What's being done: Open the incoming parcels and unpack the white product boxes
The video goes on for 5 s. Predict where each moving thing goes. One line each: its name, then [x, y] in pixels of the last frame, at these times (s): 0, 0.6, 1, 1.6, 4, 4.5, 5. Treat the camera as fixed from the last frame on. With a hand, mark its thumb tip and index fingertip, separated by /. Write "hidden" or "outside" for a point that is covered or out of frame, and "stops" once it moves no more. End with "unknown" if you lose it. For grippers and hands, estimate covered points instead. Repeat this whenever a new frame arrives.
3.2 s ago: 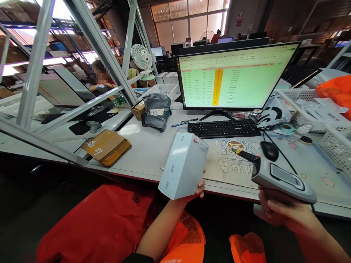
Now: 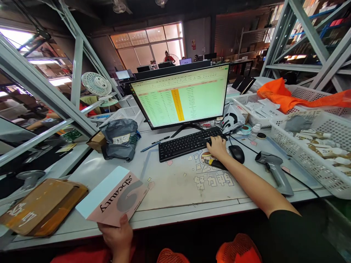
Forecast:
white product box: [113, 197] [117, 195] [116, 197] [121, 197] hidden hidden hidden
gray barcode scanner: [273, 167] [273, 167] [273, 167] [273, 167] hidden [255, 175] [267, 167]
yellow-taped cardboard parcel: [44, 207] [44, 207] [44, 207] [44, 207] [144, 198] [147, 201] [135, 196]
left hand: [126, 211]/[100, 216] [127, 211]/[101, 215] [127, 211]/[101, 218] [127, 212]/[103, 216] [121, 216]/[137, 216] [125, 212]/[138, 203] [123, 212]/[130, 182]
right hand: [208, 143]/[210, 140] [193, 140]/[197, 136] [205, 149]/[207, 144] [205, 149]/[207, 144] unknown

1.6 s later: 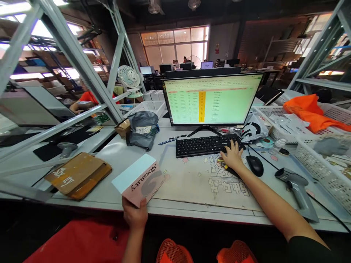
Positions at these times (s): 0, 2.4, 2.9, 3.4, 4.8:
gray barcode scanner: [296, 186] hidden [276, 192] [284, 184] [284, 184]
yellow-taped cardboard parcel: [79, 175] [164, 187] [167, 190] [156, 183] [164, 173]
yellow and black utility knife: [230, 170] [230, 170] [230, 170] [230, 170] [197, 194]
left hand: [145, 195]/[123, 194] [143, 197]/[158, 200] [147, 194]/[161, 189] [146, 194]/[155, 168] [178, 192]/[169, 178]

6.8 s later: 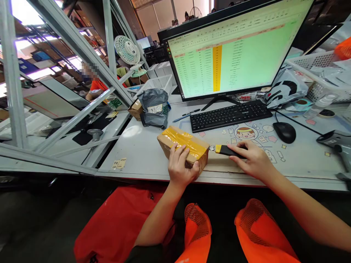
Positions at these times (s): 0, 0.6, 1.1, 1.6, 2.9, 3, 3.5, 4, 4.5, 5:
yellow-taped cardboard parcel: [183, 148] [169, 152] [177, 151] [176, 149] [177, 156] [177, 155] [203, 178] [213, 173] [210, 172] [210, 169]
yellow and black utility knife: [228, 150] [256, 161] [217, 164] [215, 163] [238, 157] [236, 159] [206, 188] [208, 196] [232, 181] [282, 136]
left hand: [196, 159]/[191, 149] [151, 160]/[150, 156] [194, 162]/[185, 150] [196, 160]/[184, 152] [166, 157]/[164, 144] [157, 150]/[158, 140] [198, 193]/[182, 201] [210, 192]/[195, 196] [212, 193]/[203, 198] [207, 191]/[196, 187]
right hand: [230, 157]/[225, 148] [260, 166]/[255, 155] [221, 167]/[215, 157] [222, 167]/[215, 157] [241, 159]/[235, 148] [241, 161]/[234, 149] [222, 186]/[211, 174] [227, 198]/[215, 183] [244, 188]/[235, 171] [283, 135]/[287, 132]

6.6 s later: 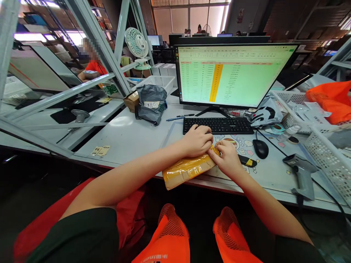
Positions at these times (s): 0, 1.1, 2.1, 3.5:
yellow-taped cardboard parcel: [191, 166] [181, 174] [173, 159] [179, 168]
white product box: hidden hidden [174, 155] [174, 168]
left hand: [211, 141]/[210, 143] [206, 157]/[210, 153] [178, 176]/[182, 169] [151, 180]/[156, 158]
right hand: [209, 149]/[217, 156] [207, 180]/[206, 187] [189, 154]/[194, 146] [200, 181]/[204, 156]

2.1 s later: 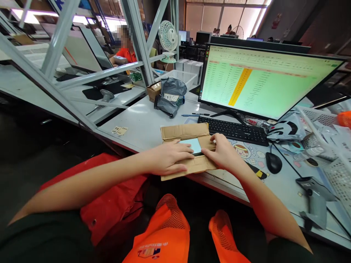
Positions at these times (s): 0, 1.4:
yellow-taped cardboard parcel: [188, 150] [192, 160]
white product box: [190, 146] [189, 159]
left hand: [191, 166]/[194, 161] [167, 163]/[175, 144]
right hand: [202, 149]/[209, 143] [207, 178]/[215, 155]

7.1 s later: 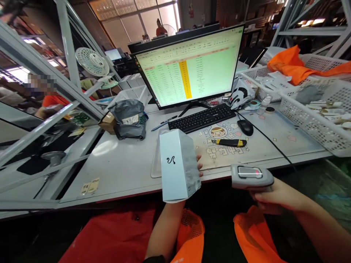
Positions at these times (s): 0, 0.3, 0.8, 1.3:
gray barcode scanner: [252, 178] [274, 153] [255, 167] [271, 130]
white product box: [179, 165] [175, 178] [169, 186] [162, 186]
left hand: [174, 157]/[196, 155] [174, 168]/[192, 162] [169, 166]/[185, 160] [148, 193]/[150, 184]
right hand: [253, 192]/[249, 185] [264, 161]/[268, 164] [253, 181]/[258, 187] [263, 131]/[267, 131]

